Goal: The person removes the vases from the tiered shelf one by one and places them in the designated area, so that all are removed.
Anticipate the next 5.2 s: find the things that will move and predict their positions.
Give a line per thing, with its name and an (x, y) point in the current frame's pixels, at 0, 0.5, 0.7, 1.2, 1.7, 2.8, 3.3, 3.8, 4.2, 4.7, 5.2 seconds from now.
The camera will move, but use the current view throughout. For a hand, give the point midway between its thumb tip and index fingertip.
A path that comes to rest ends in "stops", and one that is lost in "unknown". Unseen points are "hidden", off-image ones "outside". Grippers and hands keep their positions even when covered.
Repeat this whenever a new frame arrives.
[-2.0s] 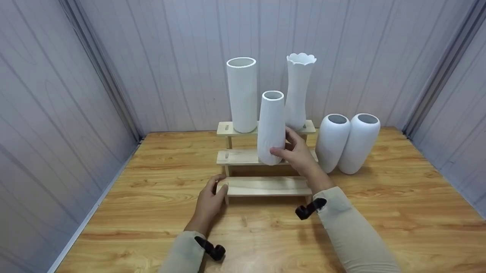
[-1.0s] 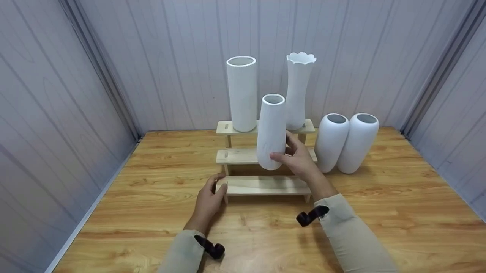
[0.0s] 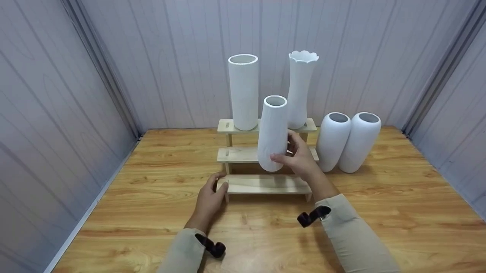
white tapered vase: (273, 133) (274, 136) (274, 140) (276, 148) (286, 151) (316, 155) (329, 156) (340, 156) (352, 157) (365, 156) (373, 157)
right hand: (273, 142) (273, 144) (273, 148) (275, 157) (285, 159) (315, 163) (327, 165) (339, 163) (350, 162) (361, 163) (370, 163)

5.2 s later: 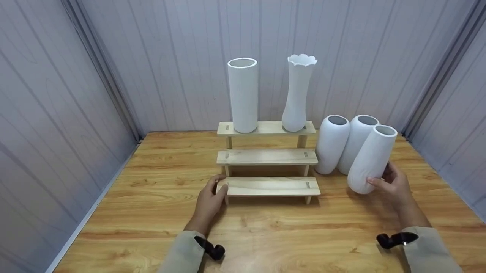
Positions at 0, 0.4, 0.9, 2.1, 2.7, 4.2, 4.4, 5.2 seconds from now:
white tapered vase: (372, 159) (376, 161) (377, 164) (379, 166) (380, 166) (388, 151) (387, 150) (386, 146)
right hand: (369, 165) (373, 166) (375, 168) (377, 170) (376, 170) (384, 158) (384, 156) (383, 153)

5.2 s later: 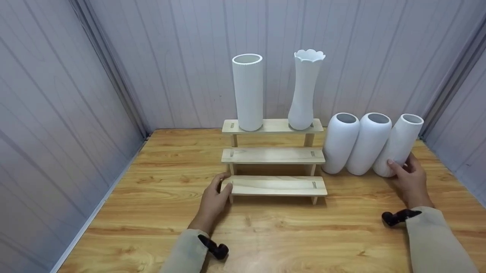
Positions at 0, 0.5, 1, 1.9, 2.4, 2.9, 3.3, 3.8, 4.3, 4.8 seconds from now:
right hand: (395, 152) (396, 153) (405, 156) (380, 168) (360, 170) (352, 171) (338, 173) (316, 173) (289, 152) (273, 125)

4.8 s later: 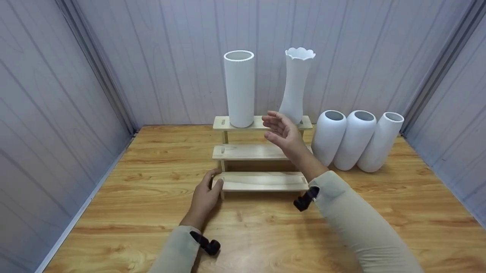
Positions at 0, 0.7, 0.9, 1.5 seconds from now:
right hand: (264, 122) (248, 103) (245, 100) (242, 100)

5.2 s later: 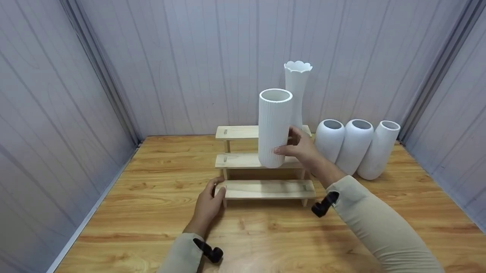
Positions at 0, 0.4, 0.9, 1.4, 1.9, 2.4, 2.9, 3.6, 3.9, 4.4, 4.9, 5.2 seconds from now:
white ribbed cylindrical vase: (274, 128) (286, 130) (300, 133) (314, 134) (331, 137) (338, 146) (338, 155) (338, 167) (337, 168) stops
right hand: (274, 137) (284, 139) (299, 140) (311, 143) (328, 146) (335, 152) (335, 162) (336, 172) (335, 174) (333, 175) stops

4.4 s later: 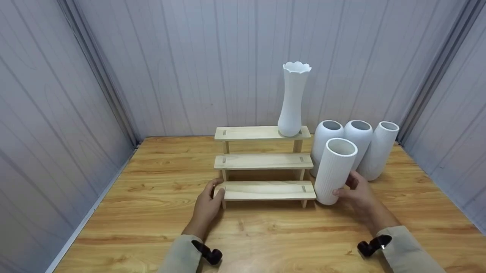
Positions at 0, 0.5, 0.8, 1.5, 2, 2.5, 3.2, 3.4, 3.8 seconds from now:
right hand: (332, 177) (333, 179) (334, 179) (335, 176) (334, 175) (335, 173) (355, 143) (356, 133) (350, 115)

